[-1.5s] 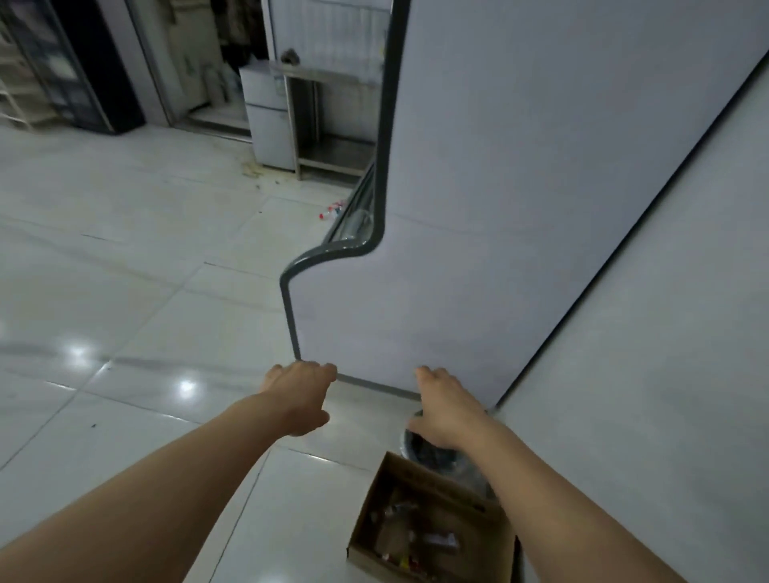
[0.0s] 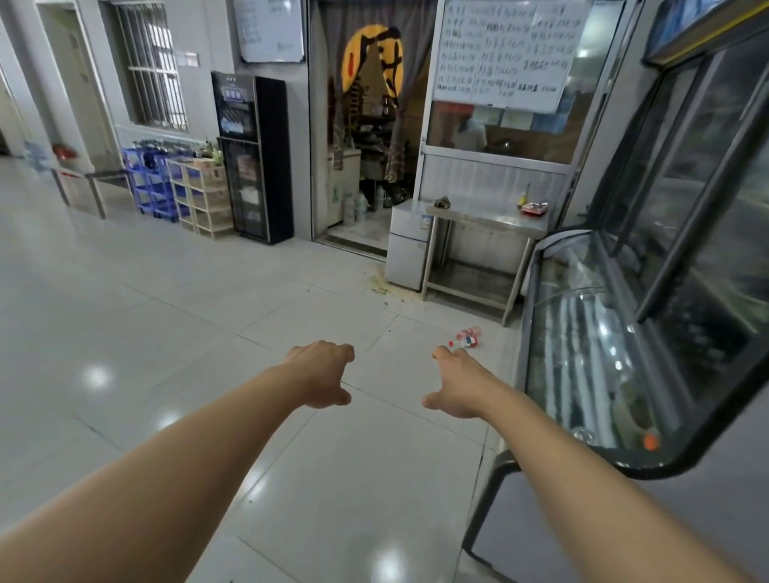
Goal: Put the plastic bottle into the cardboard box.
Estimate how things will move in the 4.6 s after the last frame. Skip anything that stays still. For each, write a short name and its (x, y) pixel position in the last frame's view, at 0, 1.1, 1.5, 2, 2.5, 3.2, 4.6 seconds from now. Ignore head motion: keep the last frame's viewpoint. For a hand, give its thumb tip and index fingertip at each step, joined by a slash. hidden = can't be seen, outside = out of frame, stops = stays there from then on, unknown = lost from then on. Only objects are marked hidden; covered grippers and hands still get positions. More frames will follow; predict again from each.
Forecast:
left hand: (353, 389)/(353, 346) (373, 241)/(377, 230) (405, 233)/(408, 226) (430, 231)/(433, 227) (456, 239)/(460, 237) (466, 273)/(468, 274) (466, 331)/(465, 328)
right hand: (423, 397)/(433, 351) (399, 247)/(411, 240) (428, 238)/(437, 233) (448, 237)/(460, 235) (471, 246)/(482, 248) (472, 282)/(481, 287) (462, 336)/(470, 342)

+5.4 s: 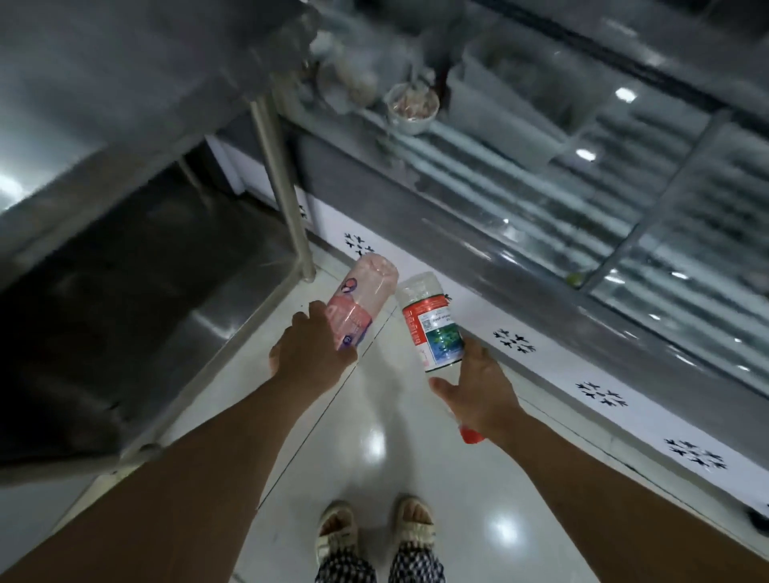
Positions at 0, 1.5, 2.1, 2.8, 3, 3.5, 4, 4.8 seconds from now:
pink-label plastic bottle: (354, 308) hidden hidden hidden hidden hidden hidden outside
clear water bottle with red cap and red-green label: (439, 345) hidden hidden hidden hidden hidden hidden outside

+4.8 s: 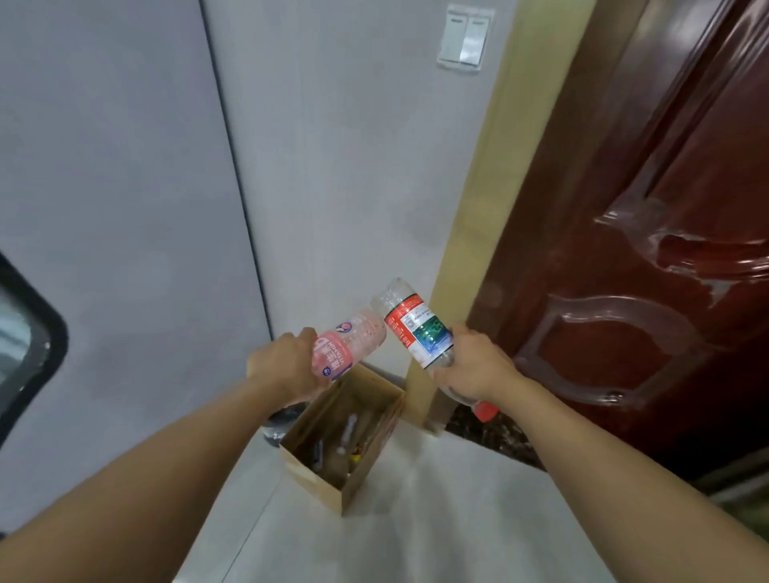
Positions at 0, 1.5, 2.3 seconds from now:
pink-label plastic bottle: (341, 347) (328, 421) (330, 444)
clear water bottle with red cap and red-green label: (427, 339) (353, 382) (347, 423)
left hand: (330, 380)/(312, 339) (342, 424)/(319, 436) (346, 446)/(326, 454)
right hand: (429, 368)/(448, 341) (360, 388)/(356, 375) (360, 432)/(347, 415)

